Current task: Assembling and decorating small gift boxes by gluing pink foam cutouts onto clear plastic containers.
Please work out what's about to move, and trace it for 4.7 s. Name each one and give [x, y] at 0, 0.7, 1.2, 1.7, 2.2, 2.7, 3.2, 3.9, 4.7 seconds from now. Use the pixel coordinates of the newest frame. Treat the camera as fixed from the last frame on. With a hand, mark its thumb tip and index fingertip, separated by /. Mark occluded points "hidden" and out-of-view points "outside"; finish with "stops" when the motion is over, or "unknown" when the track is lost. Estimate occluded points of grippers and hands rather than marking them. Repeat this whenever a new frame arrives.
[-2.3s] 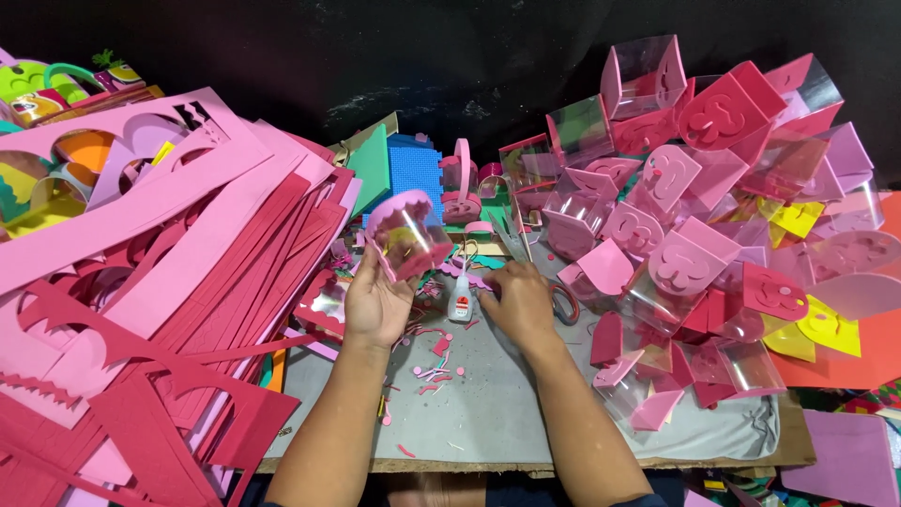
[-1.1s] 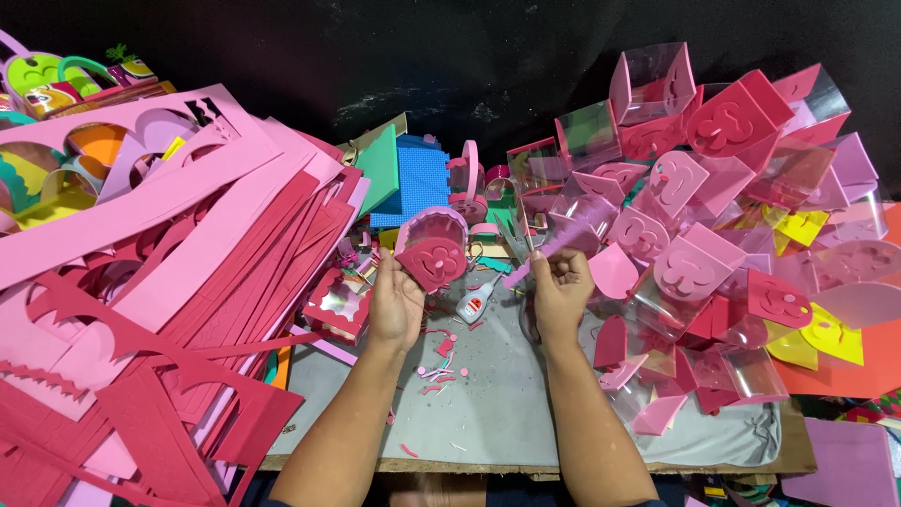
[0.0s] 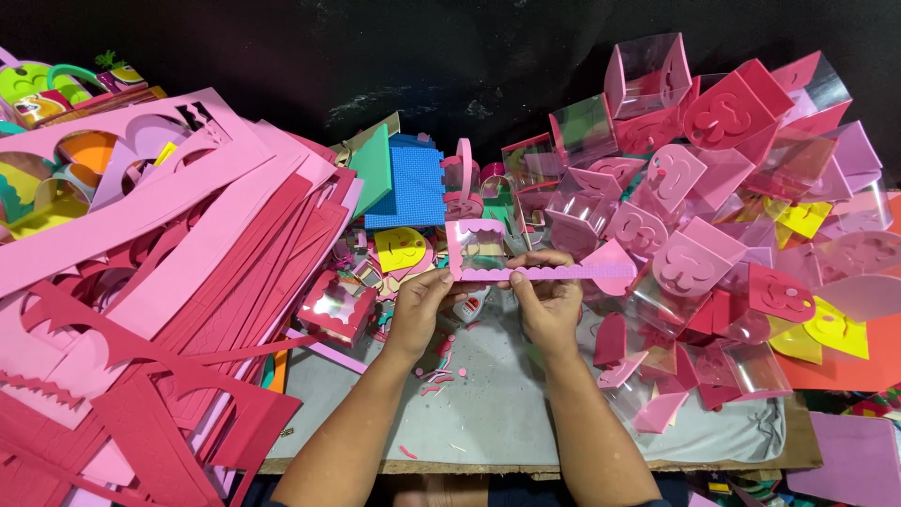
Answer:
clear gift box with pink trim and red foam face: [477, 248] [468, 252] [459, 257] [458, 253] [445, 242] [446, 240] [457, 239] [462, 247] [472, 258]
scalloped light pink foam strip: [545, 273] [526, 275] [492, 273] [478, 269] [459, 254] [451, 257] [455, 240] [472, 244] [523, 212]
left hand: [451, 276]/[465, 276] [447, 272]/[447, 281] [425, 261]/[424, 275] [418, 260]/[416, 272] [405, 260]/[410, 265] [405, 268]/[413, 271] [423, 272]/[431, 273] [444, 278]/[456, 276] [442, 282]/[463, 280]
right hand: [515, 273]/[533, 256] [516, 272]/[530, 266] [495, 284]/[512, 281] [476, 285]/[487, 280] [458, 293]/[467, 284] [465, 291]/[473, 288] [482, 276]/[489, 269] [496, 269]/[501, 266] [512, 269]/[514, 269]

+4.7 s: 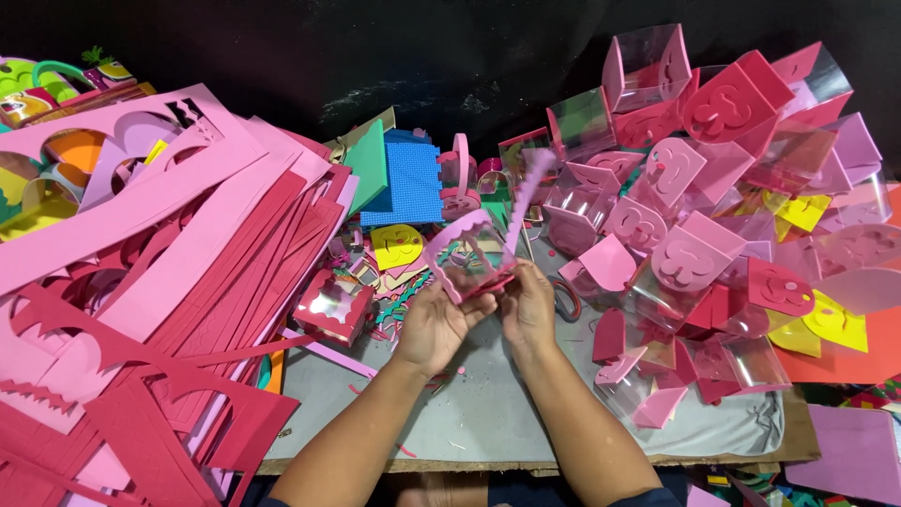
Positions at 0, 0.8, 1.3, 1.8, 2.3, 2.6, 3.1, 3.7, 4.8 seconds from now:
clear gift box with pink trim and red foam face: [469, 258] [409, 231] [386, 287] stops
scalloped light pink foam strip: [521, 208] [433, 264] [479, 297] [493, 299] [475, 283] [462, 271] [452, 266] [457, 277] [446, 269]
scissors with red and grey handles: [558, 292] [558, 292] [558, 292] [533, 264] [532, 279] [523, 284] [499, 327] [483, 313] [533, 285]
left hand: [439, 281]/[460, 278] [415, 269]/[389, 253] [481, 308]/[481, 280] [484, 305]/[482, 306] [465, 288]/[476, 304] [454, 280]/[464, 291] [437, 275]/[450, 284] [448, 282]/[454, 289] [442, 281]/[455, 268]
right hand: [510, 266]/[512, 266] [498, 282]/[498, 267] [503, 277]/[501, 264] [539, 298]/[546, 279] [523, 299]/[550, 287] [504, 311]/[526, 283] [493, 353]/[499, 328] [489, 345]/[498, 325] [525, 308]/[548, 297]

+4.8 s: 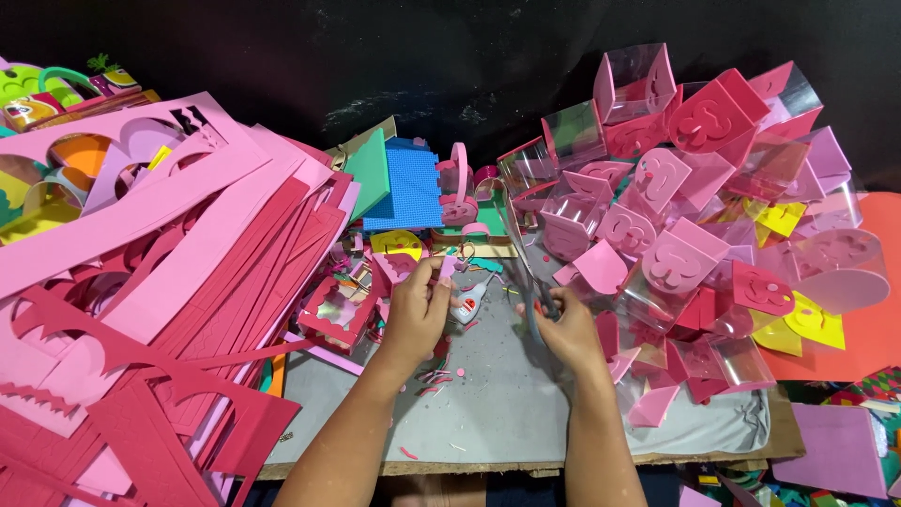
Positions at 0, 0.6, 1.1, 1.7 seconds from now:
scalloped light pink foam strip: [446, 270] [471, 319] [477, 307] [475, 306]
left hand: [442, 283]/[455, 270] [465, 291]/[463, 271] [478, 297]/[469, 268] [482, 299]/[473, 271]
right hand: [521, 311]/[543, 301] [489, 319]/[495, 299] [487, 302]/[499, 290] [467, 310]/[493, 283]

